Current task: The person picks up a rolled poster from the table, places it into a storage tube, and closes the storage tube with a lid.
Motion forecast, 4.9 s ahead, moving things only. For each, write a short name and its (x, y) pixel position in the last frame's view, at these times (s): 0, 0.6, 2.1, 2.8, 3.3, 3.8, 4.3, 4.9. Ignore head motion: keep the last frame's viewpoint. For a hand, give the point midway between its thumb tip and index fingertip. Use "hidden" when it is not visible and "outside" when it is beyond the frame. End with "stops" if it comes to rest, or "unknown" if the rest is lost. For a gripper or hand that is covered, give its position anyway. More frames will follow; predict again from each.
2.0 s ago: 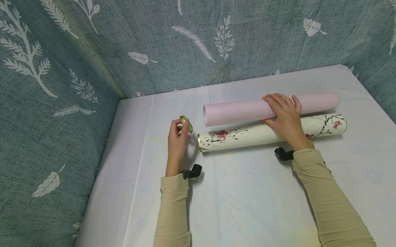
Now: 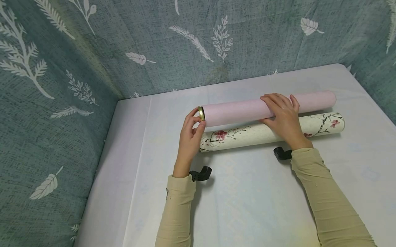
pink storage tube: hidden hidden (268, 109) (268, 108) (262, 107) (255, 107) stops
gold metal tube lid: (202, 114) (202, 116) (203, 119) (202, 117) (197, 117) (190, 118) (190, 120) (191, 122)
left hand: (200, 123) (198, 115) (200, 118) (202, 126) (196, 126) (190, 124) stops

